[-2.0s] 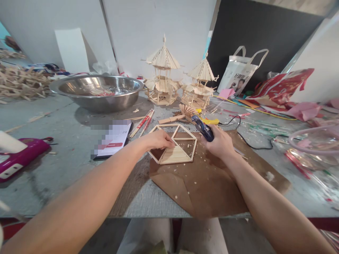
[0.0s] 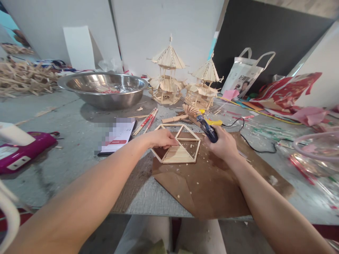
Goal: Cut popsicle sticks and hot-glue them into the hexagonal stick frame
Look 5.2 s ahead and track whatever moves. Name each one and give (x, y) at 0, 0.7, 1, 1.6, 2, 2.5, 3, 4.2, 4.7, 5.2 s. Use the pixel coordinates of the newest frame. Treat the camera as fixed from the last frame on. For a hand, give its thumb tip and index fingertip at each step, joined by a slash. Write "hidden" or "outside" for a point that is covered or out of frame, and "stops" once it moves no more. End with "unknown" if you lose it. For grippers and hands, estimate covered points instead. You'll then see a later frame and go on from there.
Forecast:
blue-handled cutters: (209, 130) (210, 129) (223, 125) (241, 135) (240, 140) stops
yellow hot glue gun: (213, 122) (213, 122) (213, 122) (213, 122) (213, 122) (203, 119) (224, 98) hidden hidden (205, 138)
short cut wooden stick piece: (176, 146) (175, 146) (177, 146) (178, 144) (179, 134) (177, 131) (177, 127) (175, 123) stops
left hand: (182, 145)/(170, 150) (178, 148)/(176, 150) (179, 147)/(175, 148) (179, 145)/(174, 148) (183, 138)/(176, 141) (179, 135)/(181, 132) (178, 133)/(178, 130) (177, 125)/(173, 127) stops
right hand: (205, 137)/(209, 129) (207, 136)/(210, 129) (216, 131)/(226, 127) (232, 136)/(247, 138) (224, 126)/(222, 123) (211, 125)/(208, 120) (220, 111)/(220, 109) unknown

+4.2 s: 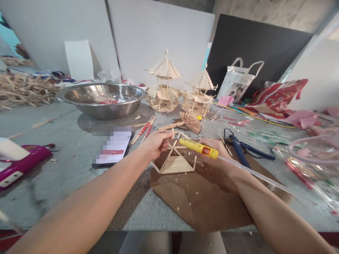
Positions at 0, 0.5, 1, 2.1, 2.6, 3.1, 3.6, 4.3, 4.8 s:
yellow hot glue gun: hidden hidden (200, 149) (208, 140) (208, 141) (207, 143) (192, 148) (187, 149) (187, 149)
short cut wooden stick piece: (173, 132) (173, 132) (174, 132) (178, 136) (178, 134) (175, 133) (173, 140) (173, 144) (173, 144)
left hand: (175, 133)/(171, 135) (175, 133)/(172, 135) (175, 134)/(172, 136) (181, 139)/(176, 141) (180, 138)/(176, 141) (176, 136)/(174, 139) (175, 142)/(173, 144) (175, 145)/(174, 148) (176, 145)/(174, 148)

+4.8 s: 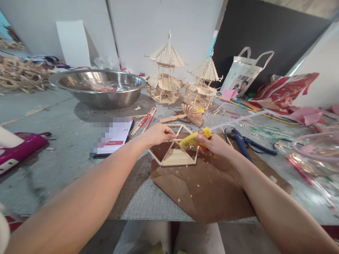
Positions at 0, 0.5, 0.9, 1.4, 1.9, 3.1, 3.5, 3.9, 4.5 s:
yellow hot glue gun: (195, 138) (195, 138) (200, 137) (211, 129) stops
short cut wooden stick piece: (174, 136) (175, 136) (176, 137) (177, 146) stops
left hand: (177, 138)/(175, 140) (177, 138)/(175, 141) (177, 139)/(174, 142) (179, 146)/(176, 147) (179, 148)/(176, 148) stops
right hand: (195, 136)/(201, 149) (195, 135)/(203, 150) (199, 135)/(207, 148) (213, 126)/(214, 139) stops

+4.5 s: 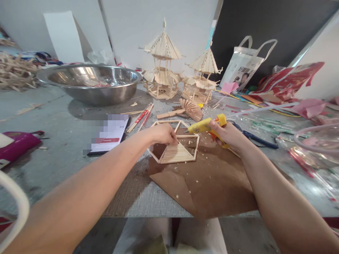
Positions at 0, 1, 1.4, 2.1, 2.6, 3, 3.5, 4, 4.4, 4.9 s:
yellow hot glue gun: (208, 124) (208, 125) (208, 124) (208, 125) (208, 125) (220, 114) (219, 112) (205, 112) stops
long thin wooden stick: (234, 153) (234, 153) (234, 153) (234, 153) (234, 153) (234, 153) (234, 153) (234, 153) (234, 153) (207, 131)
left hand: (177, 146)/(176, 145) (177, 146)/(175, 146) (177, 146)/(175, 146) (176, 141)/(172, 143) (166, 142)/(174, 144) (166, 129)/(162, 132) (162, 123)/(159, 127) (160, 123)/(159, 127) (160, 124)/(160, 128) (163, 124)/(161, 129)
right hand: (209, 121)/(212, 133) (209, 122)/(210, 133) (208, 122)/(211, 133) (209, 122)/(211, 133) (208, 122)/(209, 133) (216, 115)/(217, 120) (218, 115)/(220, 117) (206, 111)/(206, 116) (208, 116)/(210, 117) (212, 134)/(209, 134)

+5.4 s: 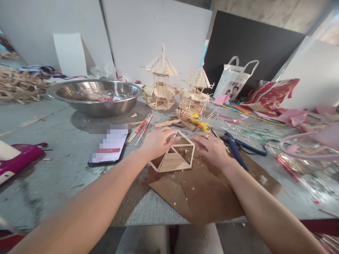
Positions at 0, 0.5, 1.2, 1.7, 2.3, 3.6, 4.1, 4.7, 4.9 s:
long thin wooden stick: (195, 141) (197, 146) (193, 151) (192, 151) (192, 151) (194, 150) (194, 150) (195, 148) (196, 147)
left hand: (178, 139)/(176, 136) (180, 145)/(176, 148) (167, 147)/(171, 149) (165, 149)/(172, 152) (165, 149)/(173, 153) (169, 149)/(173, 152) (173, 151)/(173, 152) (172, 151)/(173, 152) (174, 148)/(174, 150)
right hand: (199, 143)/(192, 138) (192, 148)/(184, 144) (187, 151)/(183, 152) (186, 151)/(182, 152) (186, 151)/(183, 152) (187, 152)/(182, 152) (188, 152)/(183, 152) (188, 153)/(183, 152) (188, 151)/(183, 149)

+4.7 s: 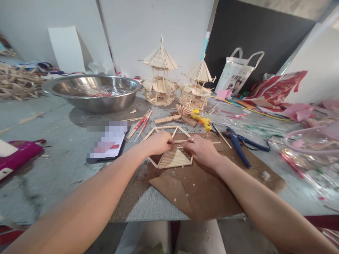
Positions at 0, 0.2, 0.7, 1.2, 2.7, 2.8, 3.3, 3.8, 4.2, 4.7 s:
blue-handled cutters: (236, 141) (236, 141) (236, 141) (235, 143) (224, 122) (231, 121) (200, 130) (193, 136) stops
long thin wooden stick: (195, 144) (196, 142) (194, 132) (189, 114) (196, 102) (200, 103) (198, 101) (208, 109) stops
left hand: (172, 147)/(173, 148) (174, 144)/(174, 146) (175, 135)/(174, 140) (171, 127)/(169, 134) (183, 127)/(182, 131) (182, 127)/(183, 130) (179, 125)/(179, 130) (186, 132)/(181, 137) (185, 132)/(180, 139) (183, 131)/(179, 139)
right hand: (188, 149)/(183, 148) (189, 147)/(183, 145) (198, 134)/(193, 128) (231, 145)/(236, 145) (211, 141)/(202, 129) (212, 137)/(204, 125) (202, 141)/(200, 127) (198, 148)/(194, 132) (196, 148)/(194, 135) (196, 148)/(194, 138)

